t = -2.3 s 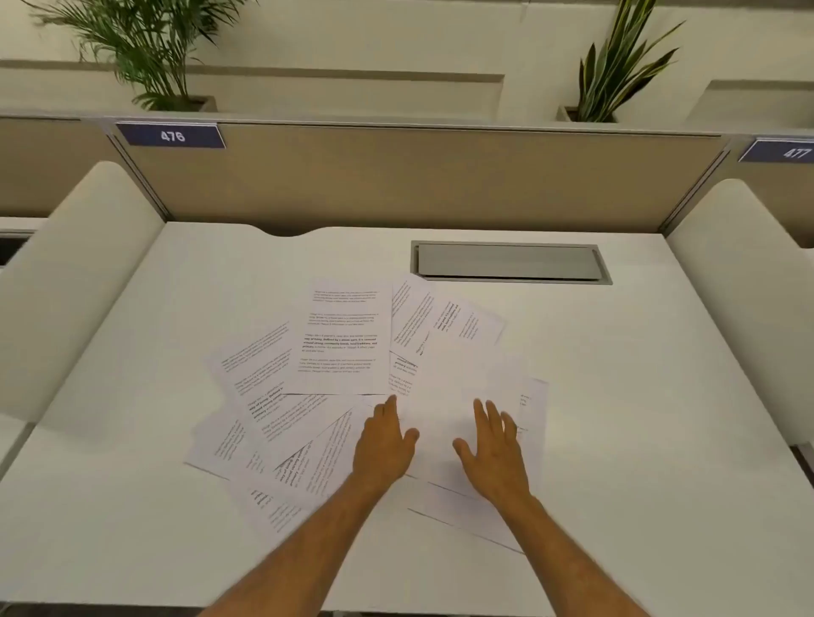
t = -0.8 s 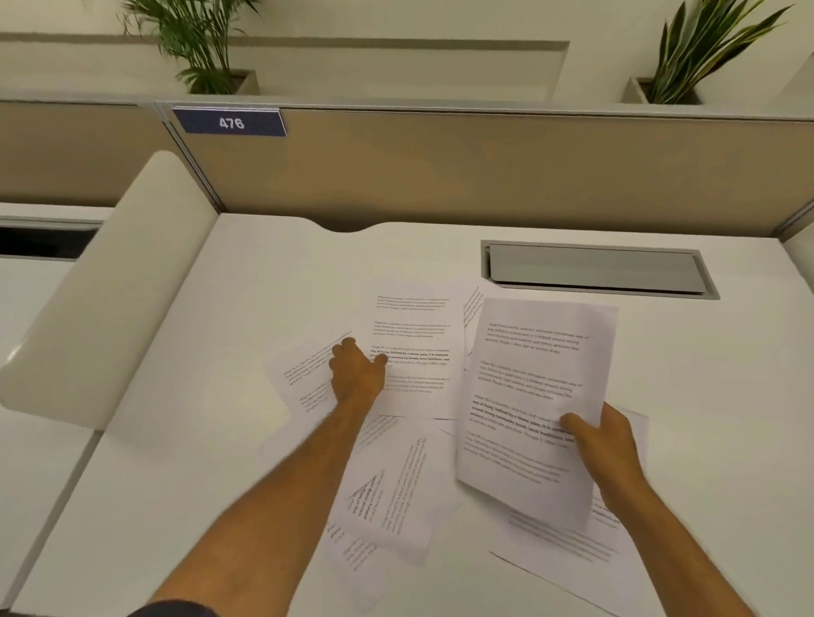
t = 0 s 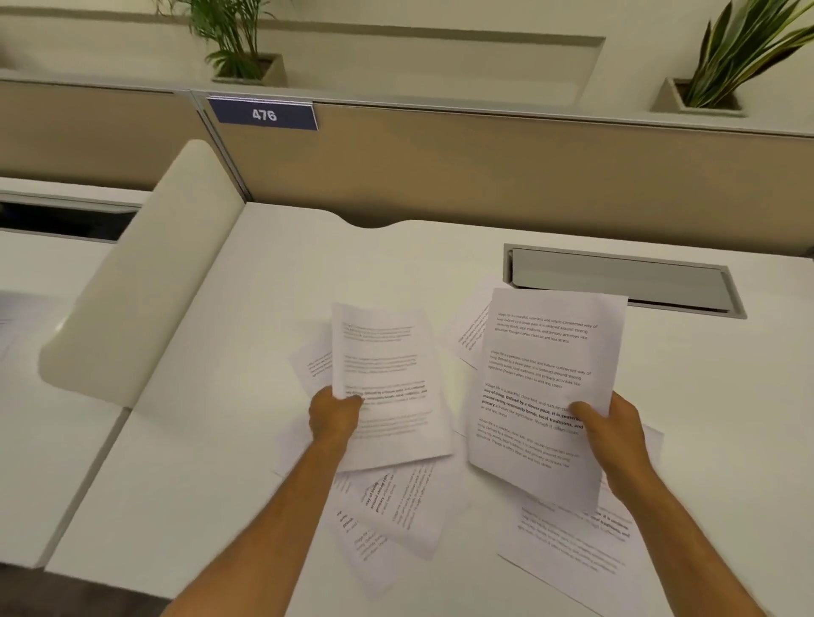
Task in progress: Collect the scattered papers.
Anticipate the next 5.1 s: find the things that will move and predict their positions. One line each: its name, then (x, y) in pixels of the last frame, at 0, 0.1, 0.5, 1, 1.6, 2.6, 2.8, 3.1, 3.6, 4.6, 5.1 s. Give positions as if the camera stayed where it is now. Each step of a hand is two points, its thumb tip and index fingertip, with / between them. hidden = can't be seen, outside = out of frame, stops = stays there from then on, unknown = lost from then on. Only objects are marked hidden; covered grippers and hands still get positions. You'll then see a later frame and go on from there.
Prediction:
stack of printed papers: (388, 385) (381, 404) (384, 405) (376, 400) (413, 396) (475, 457) (440, 440) (410, 426) (338, 406) (354, 380) (346, 388)
printed paper sheet: (544, 394) (542, 396) (548, 414) (558, 413) (583, 431) hidden hidden hidden hidden hidden hidden
small bunch of printed sheets: (473, 328) (473, 328) (473, 328) (473, 328) (473, 328) (473, 328) (473, 328) (473, 328) (505, 346) (495, 380) (501, 386)
left hand: (357, 400)/(347, 395) (349, 412)/(331, 415) (349, 406)/(317, 389) (342, 397)/(325, 383) (372, 407)/(362, 378) (429, 475)/(416, 437) (399, 455)/(389, 422) (371, 435)/(363, 404) (304, 401)/(301, 376) (317, 382)/(312, 360) (307, 392)/(303, 369)
right hand: (575, 404)/(574, 383) (574, 406)/(573, 385) (587, 425)/(583, 402) (595, 427)/(593, 404) (635, 444)/(627, 416) (631, 519)/(660, 523) (601, 533)/(656, 548) (602, 533)/(656, 527) (558, 348)/(577, 325) (546, 366)/(556, 344) (524, 345)/(527, 331)

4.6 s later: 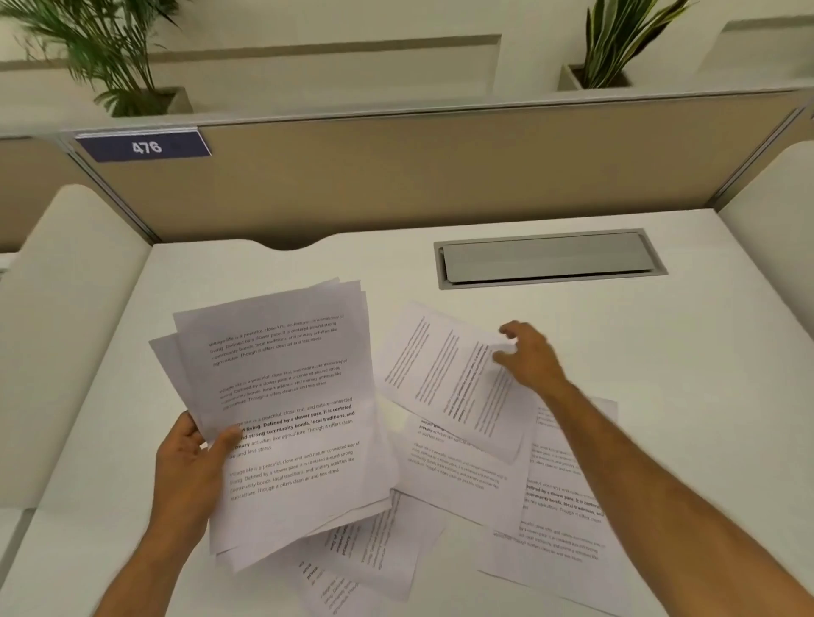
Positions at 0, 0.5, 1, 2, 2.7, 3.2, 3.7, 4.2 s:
stack of printed papers: (286, 420) (279, 430) (267, 418) (294, 438) (314, 483) (398, 489) (543, 509) (548, 490)
small bunch of printed sheets: (458, 379) (464, 384) (475, 424) (534, 482) (514, 477) (527, 406) hidden hidden
left hand: (241, 432)/(231, 408) (232, 446)/(223, 420) (227, 438)/(217, 413) (255, 459)/(245, 434) (264, 510)/(249, 480) (366, 506)/(355, 474) (431, 493)/(460, 495) (369, 517)/(350, 505)
right hand: (491, 358)/(498, 334) (467, 341)/(468, 326) (518, 420)/(532, 419) (602, 496)/(599, 490) (573, 491)/(587, 473) (639, 427)/(618, 401) (596, 460)/(586, 412) (603, 468)/(591, 441)

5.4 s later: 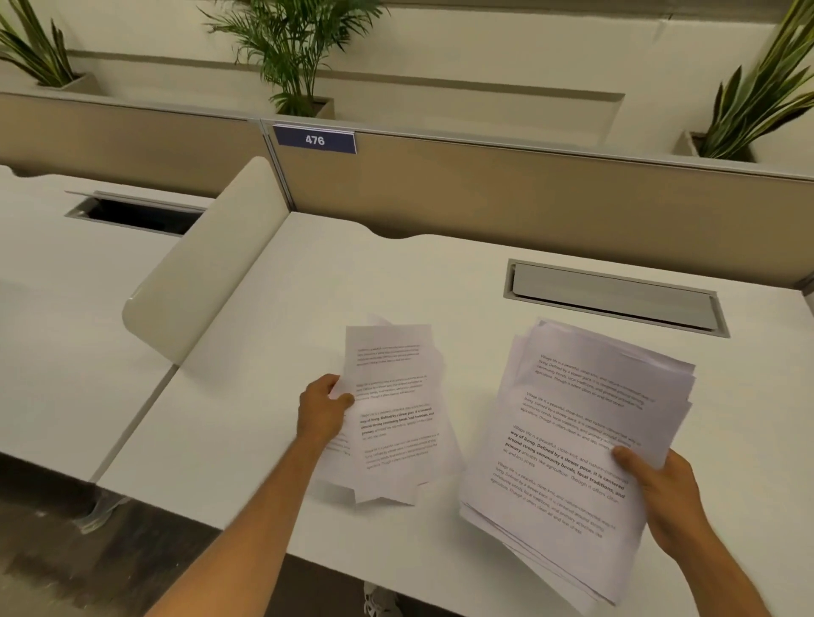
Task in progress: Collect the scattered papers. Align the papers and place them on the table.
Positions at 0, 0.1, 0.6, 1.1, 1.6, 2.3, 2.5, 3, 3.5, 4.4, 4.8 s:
stack of printed papers: (579, 452) (583, 452) (495, 414) (508, 391) (518, 405) (523, 403) (526, 395) (527, 394) (529, 398) (528, 353) (529, 379)
few loose printed sheets: (392, 413) (398, 400) (538, 430) hidden hidden hidden hidden hidden hidden hidden hidden
left hand: (348, 399)/(348, 387) (343, 391)/(343, 377) (417, 371)/(415, 356) (455, 367)/(451, 348) (460, 385)/(468, 364) (471, 389)/(461, 358) (482, 375)/(460, 325) (477, 355)/(486, 322) (472, 351)/(477, 332) (453, 363)/(455, 348) (445, 387)/(455, 375)
right hand: (617, 447)/(620, 434) (626, 449)/(628, 434) (551, 396)/(547, 397) (570, 391)/(562, 379) (560, 423)/(561, 411) (559, 428)/(578, 401) (567, 409)/(612, 377) (582, 398)/(618, 355) (583, 376)/(564, 377) (595, 400)/(594, 383) (582, 432)/(579, 417)

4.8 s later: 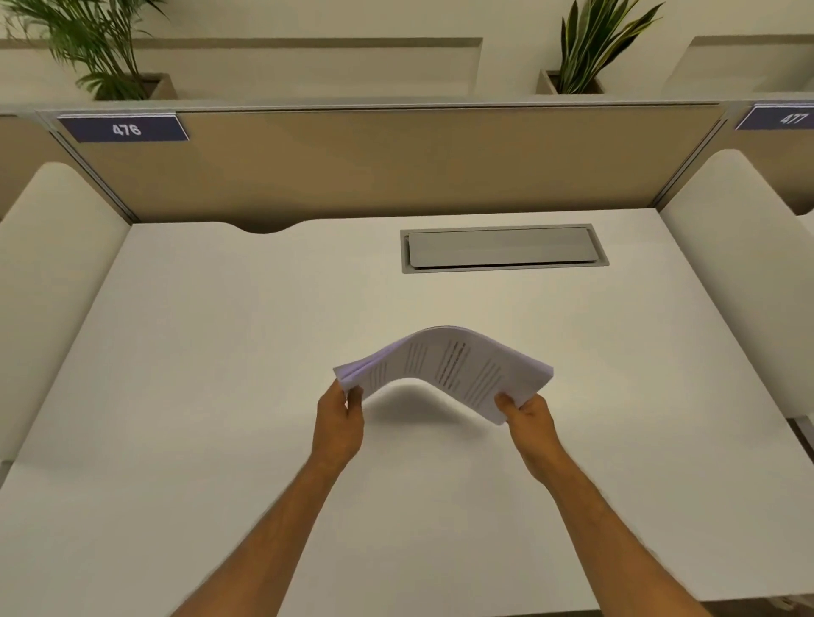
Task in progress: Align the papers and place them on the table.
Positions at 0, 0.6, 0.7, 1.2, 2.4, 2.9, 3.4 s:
stack of printed papers: (439, 360) (417, 350) (408, 334) (417, 342) (401, 317) (346, 259) (346, 265)
left hand: (354, 393)/(362, 376) (368, 382)/(362, 349) (358, 365)/(351, 324) (342, 341)/(351, 314) (322, 357)/(344, 331) (296, 280)/(303, 259) (296, 288)/(303, 274)
right hand: (499, 399)/(494, 384) (459, 422)/(452, 398) (456, 415)/(450, 388) (489, 332)/(478, 309) (457, 339)/(450, 309) (393, 262)/(392, 230) (386, 266)/(387, 252)

